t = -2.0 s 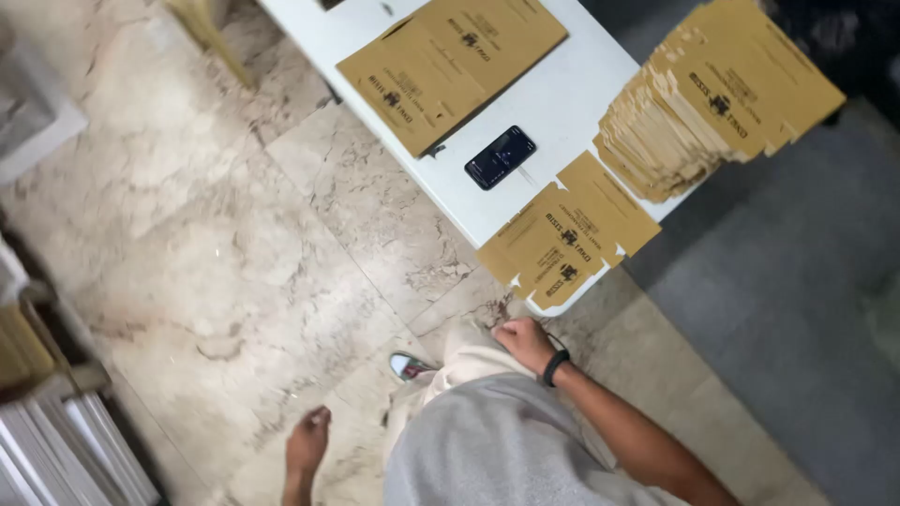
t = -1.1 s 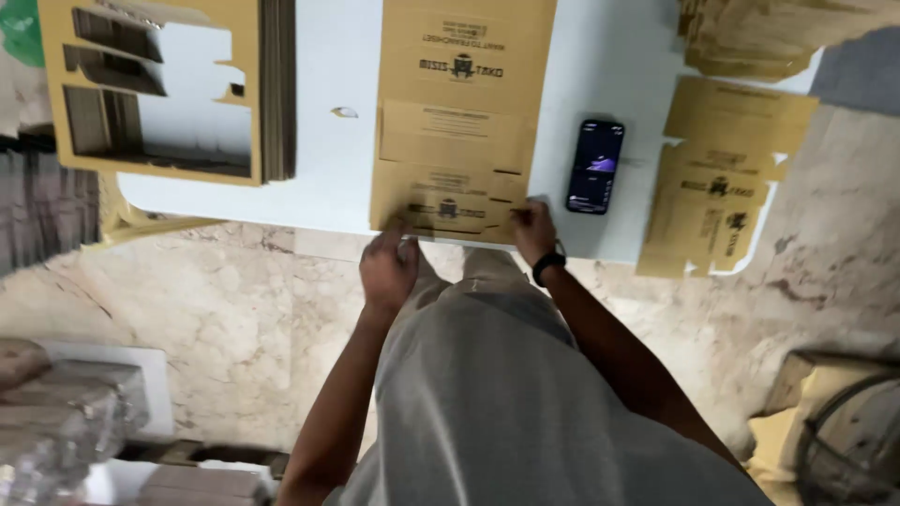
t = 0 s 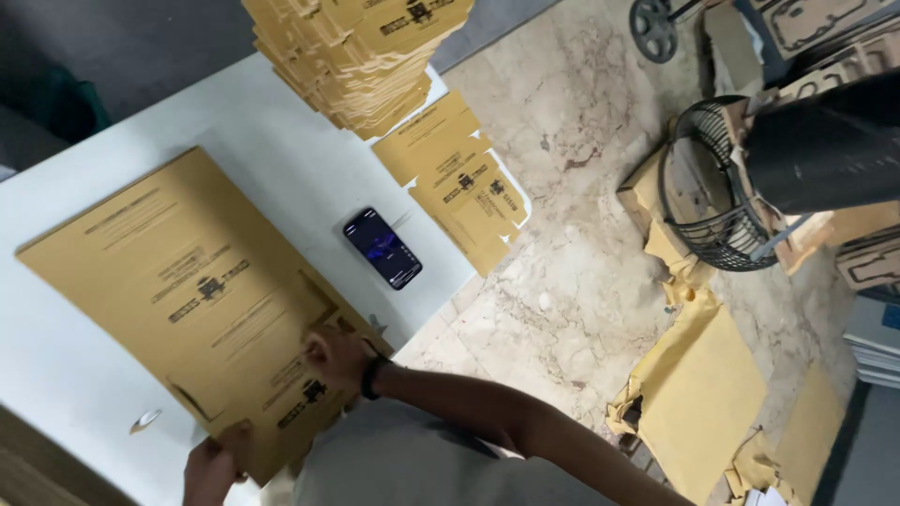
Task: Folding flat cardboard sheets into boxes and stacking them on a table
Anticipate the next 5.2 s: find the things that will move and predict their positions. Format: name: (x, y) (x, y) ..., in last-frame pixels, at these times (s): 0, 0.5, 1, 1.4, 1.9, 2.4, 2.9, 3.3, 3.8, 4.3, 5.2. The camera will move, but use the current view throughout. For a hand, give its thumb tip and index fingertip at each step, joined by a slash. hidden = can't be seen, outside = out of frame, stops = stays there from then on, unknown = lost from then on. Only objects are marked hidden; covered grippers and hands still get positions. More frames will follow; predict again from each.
large die-cut cardboard sheet: (211, 298) (218, 305) (217, 305) (216, 300) (220, 299) (225, 300) (224, 298) (232, 302) (231, 298) (218, 300) (222, 300)
left hand: (250, 429)/(247, 437) (250, 437)/(239, 438) (218, 401)/(228, 425) (228, 405)/(235, 424) (238, 416)/(228, 428) (241, 413)/(240, 419) (248, 421)/(246, 429) (248, 422)/(250, 433) (260, 423)/(236, 424) (239, 410)/(220, 423) (239, 412)/(227, 427)
right hand: (303, 355)/(307, 358) (203, 412)/(237, 411) (226, 430)/(261, 428) (225, 421)/(254, 420) (236, 422)/(262, 420) (261, 397)/(272, 410) (268, 416)/(282, 408) (270, 403)/(280, 405) (272, 413)/(285, 408) (245, 407)/(267, 418) (254, 417)/(263, 419)

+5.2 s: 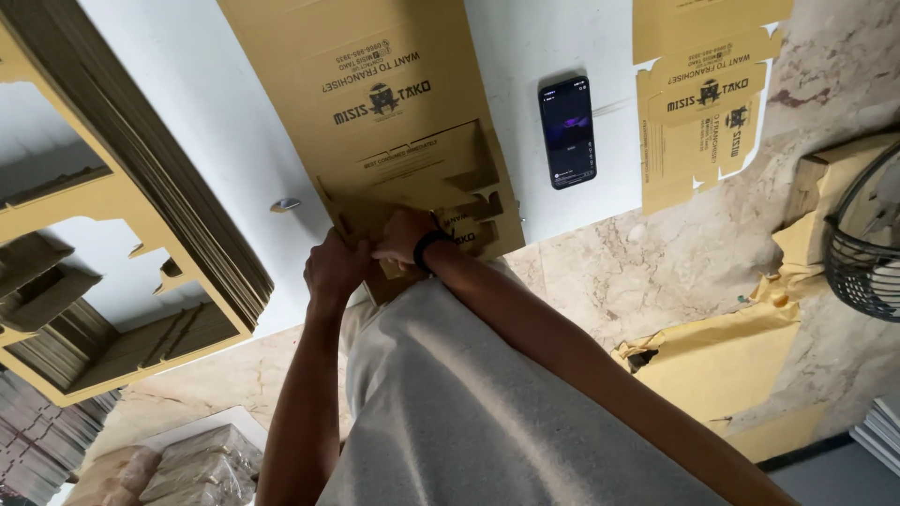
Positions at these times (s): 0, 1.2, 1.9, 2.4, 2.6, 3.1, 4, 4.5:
large die-cut cardboard sheet: (385, 118) (387, 116) (383, 112) (382, 132) (387, 131) (390, 121) (390, 103) (406, 130)
cut-out cardboard box blank: hidden hidden (417, 225) (421, 224) (425, 211) (435, 225) (413, 270) (400, 462)
left hand: (364, 241)/(347, 244) (368, 253)/(358, 247) (328, 221)/(353, 230) (404, 274)/(384, 260) (393, 256)/(377, 261) (407, 256)/(394, 246) (390, 318)/(372, 315) outside
right hand: (378, 254)/(385, 261) (377, 248)/(380, 256) (434, 297)/(441, 287) (424, 230)/(456, 246) (427, 236)/(444, 236) (446, 221)/(449, 213) (446, 165)/(457, 175) (451, 330)/(424, 287)

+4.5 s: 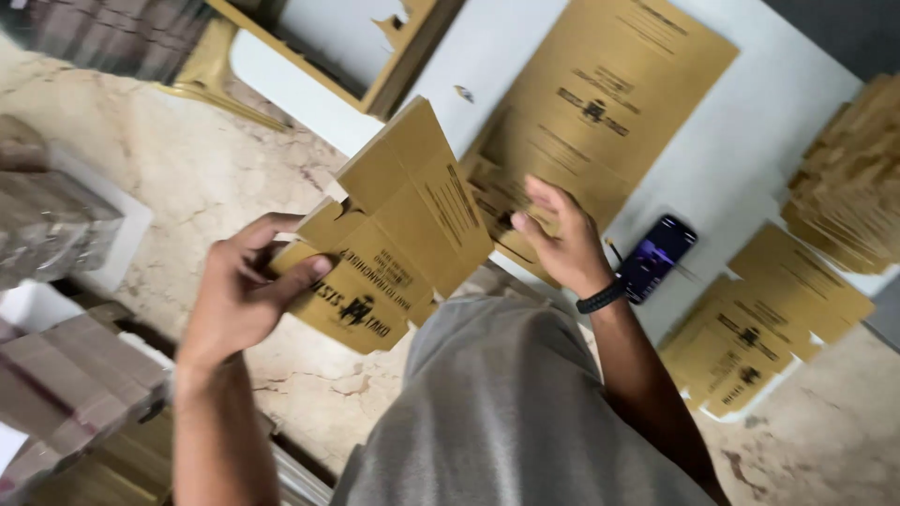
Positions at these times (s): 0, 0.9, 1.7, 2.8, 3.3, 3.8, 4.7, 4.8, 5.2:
large die-cut cardboard sheet: (588, 126) (588, 126) (588, 126) (569, 118) (684, 93) (835, 167) (556, 144) stops
cut-out cardboard box blank: (394, 236) (590, 276) (866, 228) outside outside outside outside hidden hidden
left hand: (334, 268)/(330, 235) (595, 245)/(595, 238) (722, 312)/(744, 262) (498, 251)/(520, 229) (727, 106)/(737, 105) unknown
right hand: (515, 218)/(530, 178) (641, 348)/(660, 358) (864, 349)/(869, 340) (861, 390)/(835, 375) (573, 312)/(577, 306) (614, 280)/(596, 278) (550, 236)/(553, 240) (552, 234)/(554, 242) (515, 144)/(502, 165)

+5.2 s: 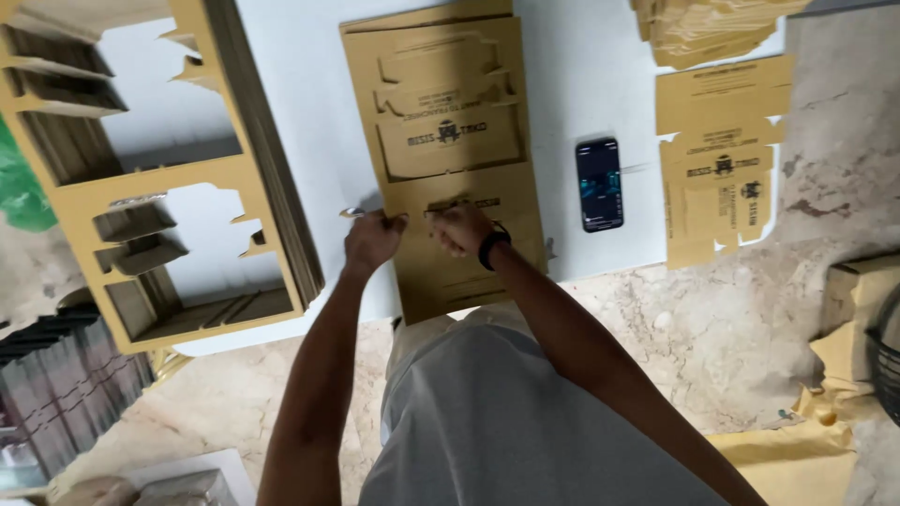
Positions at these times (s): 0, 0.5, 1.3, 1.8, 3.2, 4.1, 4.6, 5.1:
left hand: (407, 216)/(395, 226) (404, 225)/(393, 236) (409, 232)/(401, 229) (396, 250)/(385, 238) (401, 266)/(383, 263) (425, 287)/(403, 293) (414, 252)/(405, 252) (403, 223)/(380, 219)
right hand: (429, 216)/(435, 237) (407, 220)/(422, 236) (424, 220)/(434, 236) (415, 214)/(430, 237) (403, 251)/(417, 265) (420, 270)/(439, 272) (433, 263)/(445, 269) (419, 223)/(426, 253)

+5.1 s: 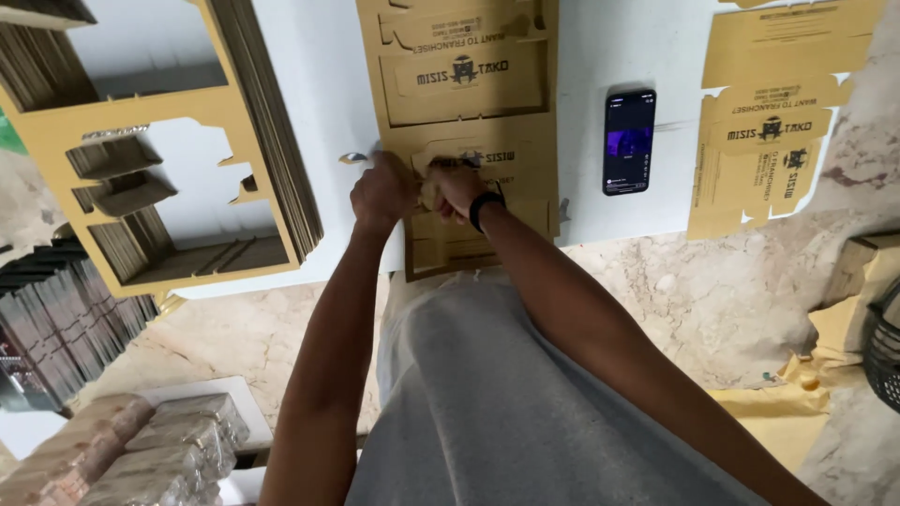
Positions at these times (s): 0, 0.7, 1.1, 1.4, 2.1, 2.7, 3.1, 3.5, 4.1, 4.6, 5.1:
left hand: (410, 175)/(385, 168) (428, 202)/(424, 188) (378, 225)/(364, 230) (454, 264)/(444, 271) (473, 253)/(478, 258) (462, 260)/(461, 268) (554, 238)/(544, 195) (533, 187)/(557, 158) (530, 163)/(451, 114) (529, 156)/(445, 114) (497, 157)/(439, 115)
right hand: (427, 176)/(432, 210) (427, 194)/(436, 193) (480, 206)/(491, 224) (461, 248)/(494, 256) (483, 251)/(503, 254) (516, 221)/(521, 226) (530, 256)/(527, 270) (548, 250)/(546, 277) (533, 155)/(551, 167) (522, 171)/(531, 177) (511, 157)/(527, 184)

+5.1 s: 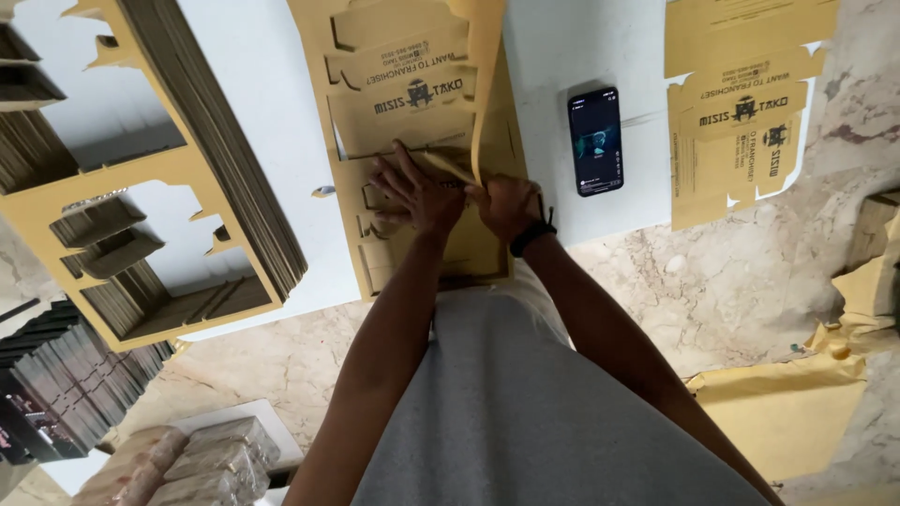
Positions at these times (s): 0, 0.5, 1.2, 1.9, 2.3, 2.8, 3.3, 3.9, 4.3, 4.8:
left hand: (458, 177)/(394, 145) (487, 194)/(417, 152) (472, 178)/(410, 155) (470, 185)/(411, 159) (473, 179)/(412, 154) (481, 189)/(414, 154) (476, 202)/(418, 154) (463, 195)/(418, 156) (470, 181)/(420, 156) (470, 189)/(418, 157)
right hand: (467, 179)/(490, 200) (510, 199)/(508, 194) (501, 213)/(501, 213) (490, 222)/(509, 222) (493, 222)/(501, 222) (487, 216)/(501, 216) (490, 203)/(491, 218) (486, 190)/(507, 180) (473, 191)/(493, 190) (482, 181)/(478, 195)

